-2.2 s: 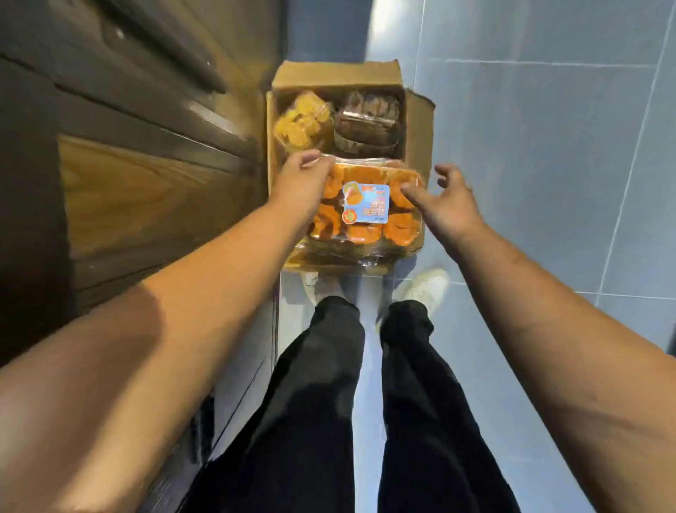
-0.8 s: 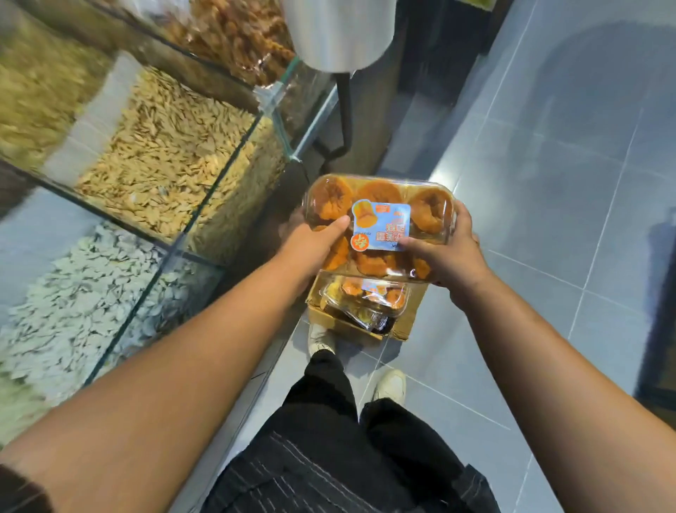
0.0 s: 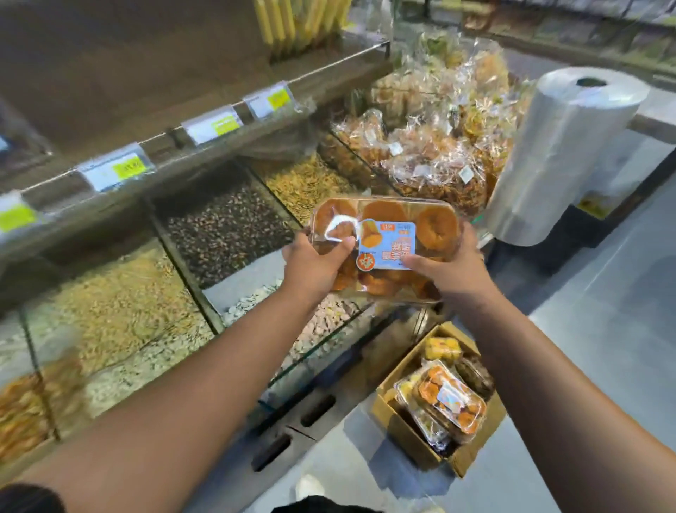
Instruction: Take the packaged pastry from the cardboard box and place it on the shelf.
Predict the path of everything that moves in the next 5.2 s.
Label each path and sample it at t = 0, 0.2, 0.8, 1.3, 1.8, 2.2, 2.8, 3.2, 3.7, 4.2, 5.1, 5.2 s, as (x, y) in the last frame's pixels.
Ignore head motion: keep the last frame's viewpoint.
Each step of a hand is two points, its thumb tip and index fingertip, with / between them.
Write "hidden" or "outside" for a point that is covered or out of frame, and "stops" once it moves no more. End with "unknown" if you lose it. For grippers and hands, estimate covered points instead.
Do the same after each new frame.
clear pack of orange pastries with blue label: (386, 248) (324, 222) (191, 148) (123, 100) (116, 113) (112, 110) (106, 95) stops
clear pack of orange pastries with blue label: (450, 399) (450, 399) (450, 399) (450, 399) (450, 399) (450, 399) (450, 399) (450, 399) (450, 399) (450, 399) (459, 387) (452, 390)
left hand: (359, 234)/(322, 233) (276, 210)/(247, 208) (111, 134)/(87, 144) (54, 62)/(31, 95) (76, 98)/(29, 103) (77, 95)/(25, 105) (72, 76)/(41, 73) (182, 119)/(160, 117) (391, 218)/(369, 204) (508, 336)/(480, 303) (450, 370)/(433, 356) (443, 376)/(425, 360)
right hand: (395, 254)/(442, 221) (335, 227)/(378, 187) (154, 143)/(213, 91) (105, 75)/(142, 30) (106, 92)/(135, 53) (103, 88)/(138, 51) (98, 66)/(146, 34) (201, 120)/(253, 106) (392, 223)/(435, 226) (509, 352)/(543, 348) (461, 399)/(486, 406) (455, 400)/(483, 406)

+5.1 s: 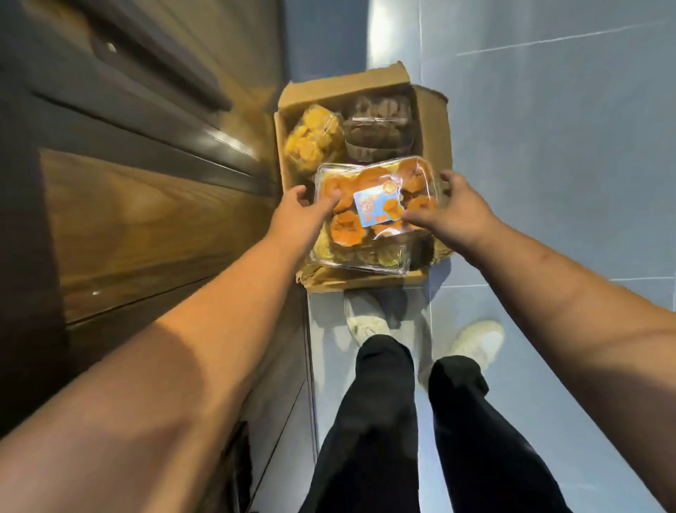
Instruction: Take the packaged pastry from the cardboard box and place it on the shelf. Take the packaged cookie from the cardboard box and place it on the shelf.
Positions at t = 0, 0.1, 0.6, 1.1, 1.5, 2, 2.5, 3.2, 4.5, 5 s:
clear pack of orange pastries with blue label: (379, 202) (374, 207) (374, 204) (395, 163) hidden hidden hidden hidden hidden hidden
left hand: (345, 195)/(307, 191) (345, 205)/(309, 201) (364, 209)/(331, 202) (389, 186)/(281, 156) unknown
right hand: (397, 219)/(434, 179) (389, 218)/(428, 177) (379, 205)/(433, 169) (402, 159)/(488, 84) unknown

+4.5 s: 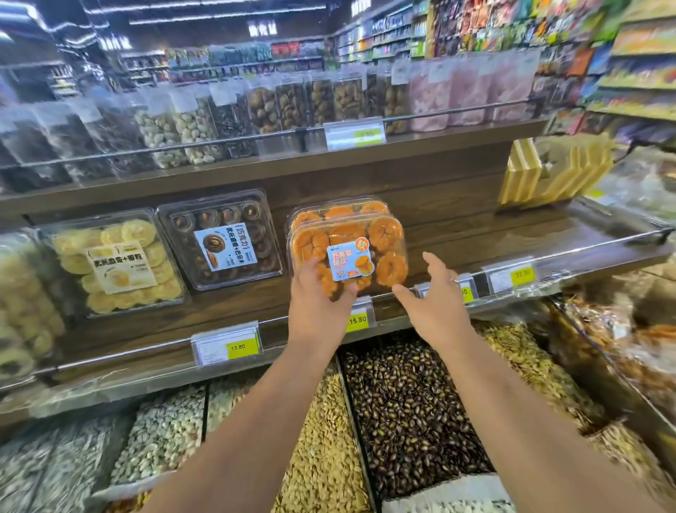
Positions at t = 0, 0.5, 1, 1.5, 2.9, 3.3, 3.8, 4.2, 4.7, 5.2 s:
clear box of yellow cookies: outside outside outside outside outside outside outside outside (135, 348) (62, 281)
left hand: (355, 283)/(316, 256) (579, 490)/(554, 435) outside outside outside outside outside outside/(290, 445) (122, 353)/(71, 337) (56, 295)/(5, 296)
right hand: (394, 285)/(426, 251) outside/(659, 482) outside outside outside outside outside outside (183, 341)/(255, 291) (109, 286)/(144, 255)

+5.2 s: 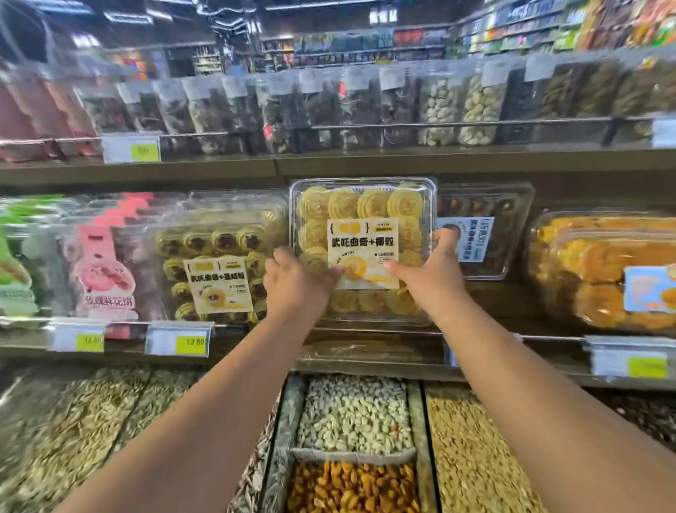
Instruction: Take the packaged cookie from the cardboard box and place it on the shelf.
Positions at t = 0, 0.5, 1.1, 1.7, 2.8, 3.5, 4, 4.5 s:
clear box of yellow cookies: (362, 250) (351, 241) (350, 242) (346, 205) stops
left hand: (339, 261)/(287, 250) (350, 275)/(303, 236) (356, 285)/(323, 242) (472, 346)/(452, 305) unknown
right hand: (387, 262)/(427, 237) (372, 259)/(405, 241) (376, 261)/(420, 236) (483, 318)/(515, 302) unknown

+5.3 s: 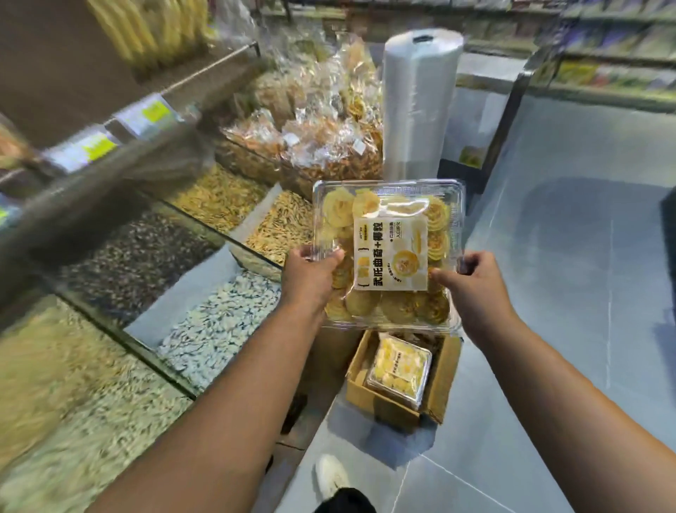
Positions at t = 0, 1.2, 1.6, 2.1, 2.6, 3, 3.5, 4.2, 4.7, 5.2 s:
clear box of yellow cookies: (388, 254) outside outside outside outside outside outside stops
left hand: (340, 249)/(318, 248) outside outside outside outside outside outside (272, 272)/(267, 246) (417, 298)/(411, 284) (410, 336)/(405, 330)
right hand: (427, 268)/(448, 257) outside outside outside outside outside outside (273, 286)/(294, 256) (421, 314)/(438, 292) (422, 345)/(436, 341)

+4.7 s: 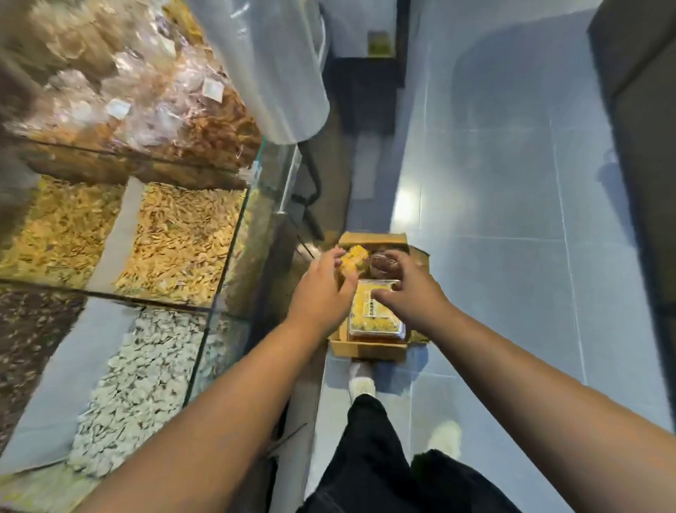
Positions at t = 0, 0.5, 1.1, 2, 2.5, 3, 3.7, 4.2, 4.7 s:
clear box of yellow cookies: (377, 310) (377, 310) (378, 305) (380, 248) (292, 228) outside hidden outside outside
left hand: (353, 275)/(342, 255) (372, 285)/(365, 278) (367, 306)/(349, 306) (348, 272)/(335, 263) (176, 329)/(161, 288) unknown
right hand: (363, 293)/(377, 253) (386, 290)/(400, 278) (384, 315)/(407, 305) (403, 273)/(422, 259) (326, 298)/(363, 243) outside unknown

